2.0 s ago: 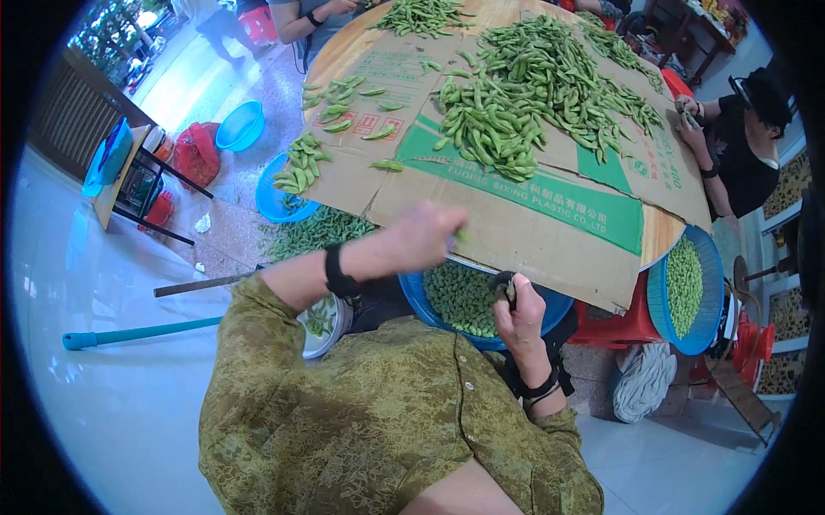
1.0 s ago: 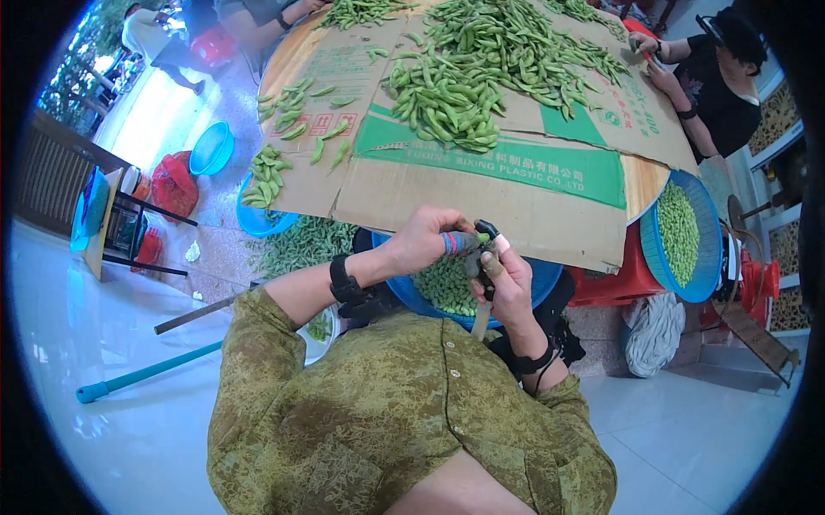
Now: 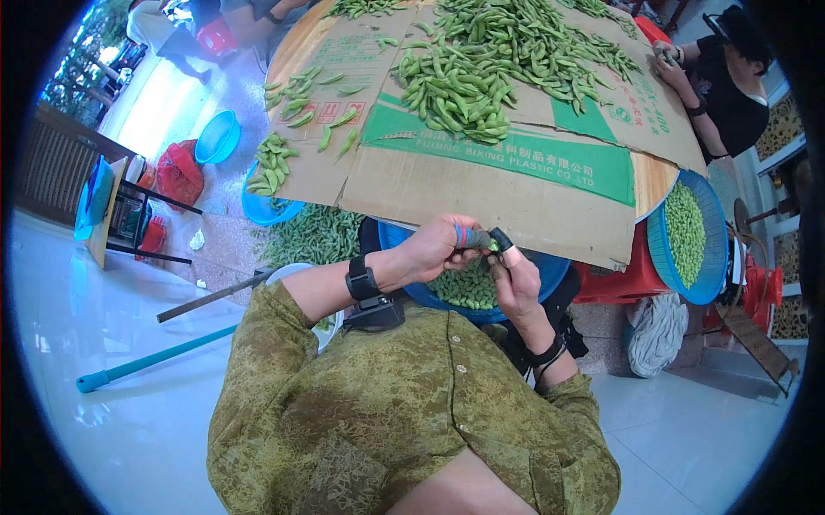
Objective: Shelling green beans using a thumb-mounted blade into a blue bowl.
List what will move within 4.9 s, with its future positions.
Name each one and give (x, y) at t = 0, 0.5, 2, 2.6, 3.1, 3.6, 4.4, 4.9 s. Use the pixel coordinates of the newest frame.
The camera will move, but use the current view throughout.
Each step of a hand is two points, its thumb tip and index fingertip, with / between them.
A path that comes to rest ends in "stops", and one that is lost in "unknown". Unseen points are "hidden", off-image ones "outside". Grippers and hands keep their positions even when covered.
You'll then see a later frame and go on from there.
small knife with pale handle: (496, 261) (505, 259) (496, 260) (495, 289) (494, 288) (491, 296) stops
green bean pod: hidden hidden hidden hidden (488, 215) (490, 228) (486, 239) (482, 228)
left hand: (485, 237)/(484, 249) (478, 245)/(483, 256) (404, 192)/(409, 183) (445, 133)/(458, 125) (476, 217)/(484, 205) (475, 231)/(482, 228) (467, 242)/(475, 230) (460, 241)/(477, 224)
right hand: (492, 261)/(493, 237) (493, 257)/(496, 239) (485, 262)/(492, 254) (494, 256)/(484, 236) (502, 239)/(489, 223) (495, 249)/(485, 220) (495, 252)/(482, 233) (490, 238)/(477, 220)

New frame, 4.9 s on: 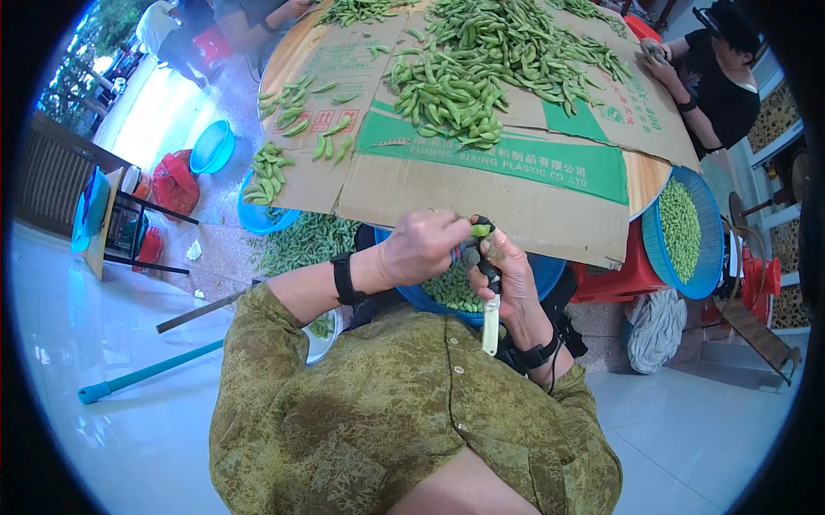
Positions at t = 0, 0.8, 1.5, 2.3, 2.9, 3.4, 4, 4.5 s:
small knife with pale handle: (492, 301) (493, 287) (507, 264) (499, 295) (493, 292) (495, 293) (492, 293) (494, 303)
green bean pod: (478, 230) (480, 235) (473, 248) (486, 257) (486, 251) (484, 252) (478, 262) (476, 277)
left hand: (457, 245)/(472, 227) (465, 232)/(469, 233) (458, 253)/(464, 247) (468, 259)/(470, 254) (472, 263)/(469, 273) (461, 267)/(467, 261) (462, 271)/(464, 272) (449, 287)/(449, 279)
right hand: (486, 241)/(472, 223) (487, 246)/(485, 236) (495, 261)/(505, 248) (491, 260)/(491, 263) (490, 255)/(490, 258) (485, 259)/(487, 262) (483, 263)/(480, 262) (482, 265)/(481, 266)

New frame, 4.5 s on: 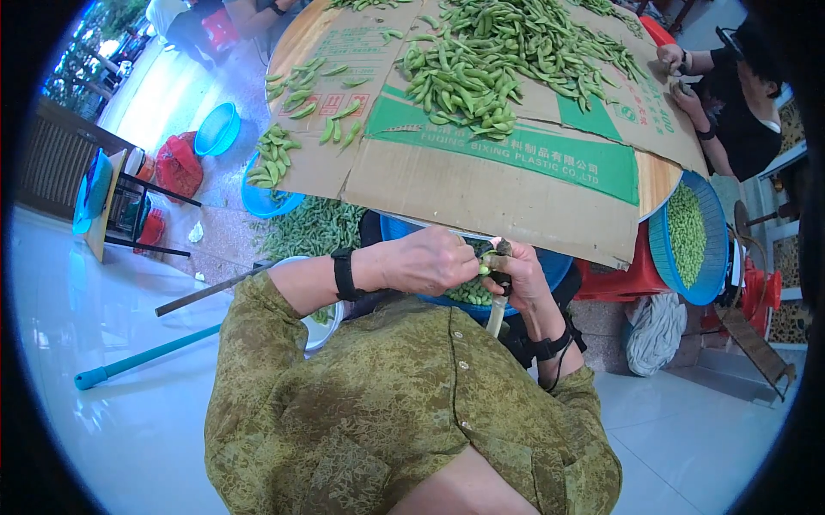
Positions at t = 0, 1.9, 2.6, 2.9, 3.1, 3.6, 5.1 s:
small knife with pale handle: (500, 296) (492, 283) (499, 284) (496, 286) (494, 287) (492, 250) (496, 281)
green bean pod: hidden (448, 121) (491, 211) (494, 210) (494, 215) (486, 231) hidden
left hand: (455, 278)/(456, 270) (440, 128)/(432, 118) (470, 219)/(477, 216) (471, 219)/(478, 221) (474, 219)/(478, 215) (475, 215)/(479, 225) (486, 220)/(484, 203)
right hand: (490, 257)/(488, 258) (510, 230)/(488, 223) (508, 225)/(492, 211) (503, 233)/(487, 220) (500, 233)/(485, 213) (490, 250)/(490, 220) (504, 235)/(489, 231)

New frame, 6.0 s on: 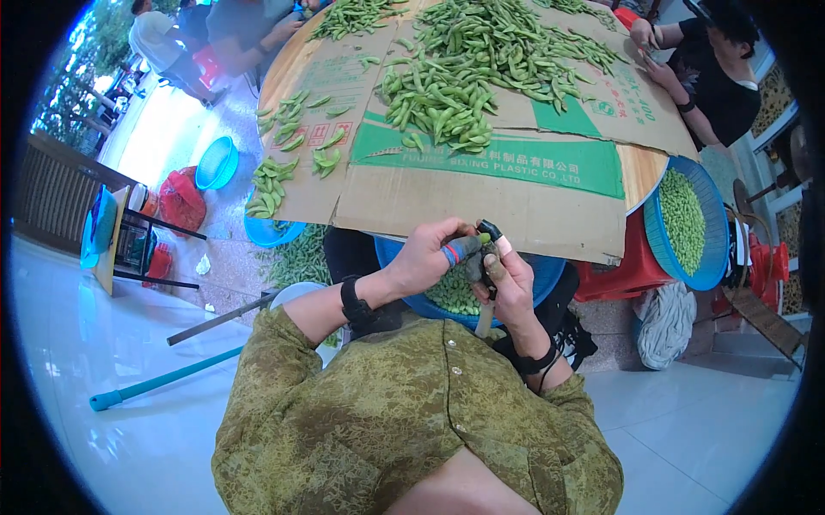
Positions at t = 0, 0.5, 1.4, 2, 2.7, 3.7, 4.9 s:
small knife with pale handle: (487, 296) (488, 295) (479, 257) (491, 283) (482, 289) (483, 266) (494, 303)
left hand: (474, 246)/(478, 241) (468, 238)/(472, 240) (406, 146)/(405, 139) (458, 189)/(463, 180) (466, 238)/(465, 222) (469, 234)/(471, 225) (467, 251)/(479, 236)
right hand: (490, 257)/(482, 226) (486, 260)/(479, 233) (469, 260)/(473, 246) (498, 240)/(489, 222) (489, 244)/(477, 230) (485, 258)/(481, 233) (496, 249)/(484, 251)

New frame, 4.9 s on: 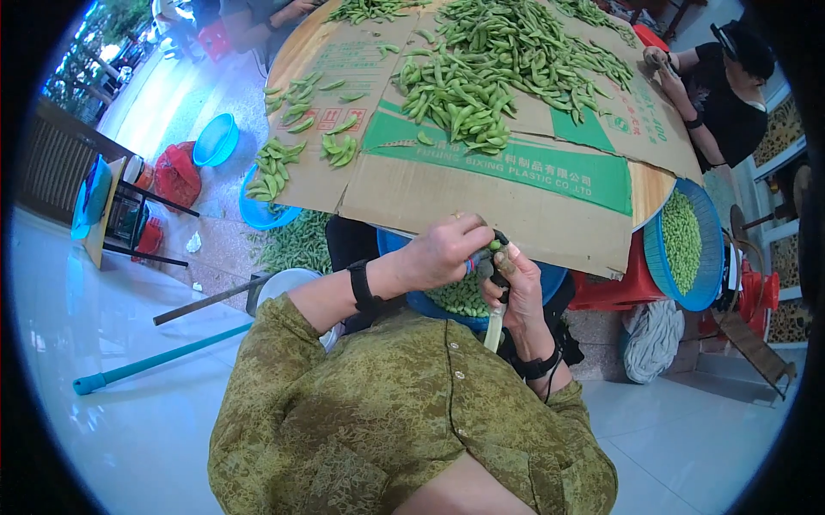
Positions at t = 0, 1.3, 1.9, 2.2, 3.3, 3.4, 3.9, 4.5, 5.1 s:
small knife with pale handle: (498, 306) (491, 298) (494, 268) (498, 285) (495, 297) (497, 297) (507, 292) (494, 300) (493, 266)
green bean pod: (424, 138) (424, 138) hidden hidden hidden hidden (516, 224) (502, 241) (490, 257)
left hand: (476, 252)/(490, 239) (476, 256)/(483, 244) (423, 140)/(416, 133) (420, 145)/(419, 136) (535, 188)/(532, 183) (535, 187)/(530, 182) (505, 225)/(511, 220) (490, 246)/(493, 241) (485, 242)/(487, 248)
right hand: (504, 253)/(492, 254) (494, 254)/(494, 248) (486, 271)/(490, 258) (496, 266)/(490, 246) (499, 259)/(492, 253) (501, 260)/(495, 253) (527, 254)/(518, 235) (502, 260)/(497, 234) (491, 274)/(492, 245)

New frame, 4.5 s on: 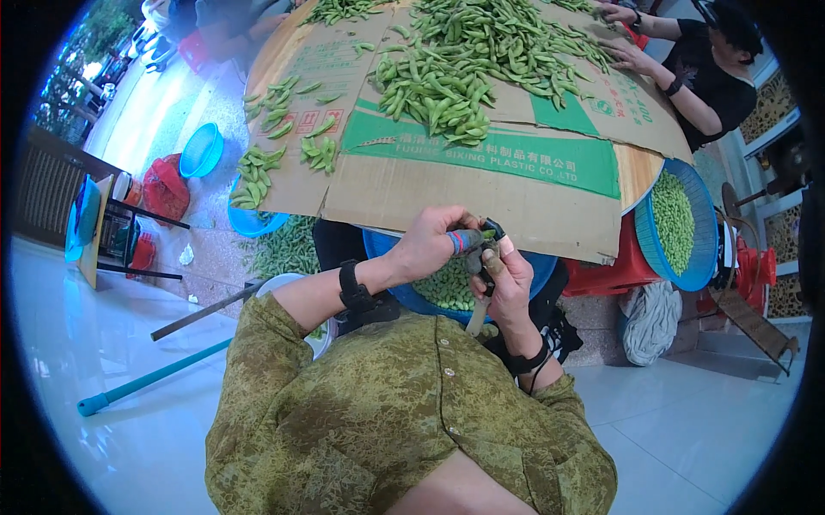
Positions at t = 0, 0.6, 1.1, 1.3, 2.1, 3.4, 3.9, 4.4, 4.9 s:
small knife with pale handle: (483, 294) (480, 260) (497, 265) (489, 263) (482, 287) (480, 288) (487, 259) (485, 243) (487, 265)
green bean pod: (487, 234) (476, 251) (385, 171) (378, 169) (352, 163) stops
green bean pod: hidden hidden hidden hidden (480, 213) (475, 221) (471, 237) (459, 256) (468, 263)
left hand: (475, 240)/(479, 235) (470, 236)/(473, 241) (379, 172)/(383, 155) (414, 128)/(417, 119) (459, 220)/(467, 218) (456, 240)/(470, 221) (451, 254)/(467, 232) (443, 271)/(456, 255) (444, 270)/(453, 261)
right hand: (488, 253)/(483, 227) (479, 267)/(478, 238) (488, 262)/(491, 247) (479, 250)/(481, 231) (490, 232)/(474, 214) (486, 232)/(473, 229) (475, 244)/(480, 225) (474, 263)/(476, 242) (478, 267)/(484, 259)

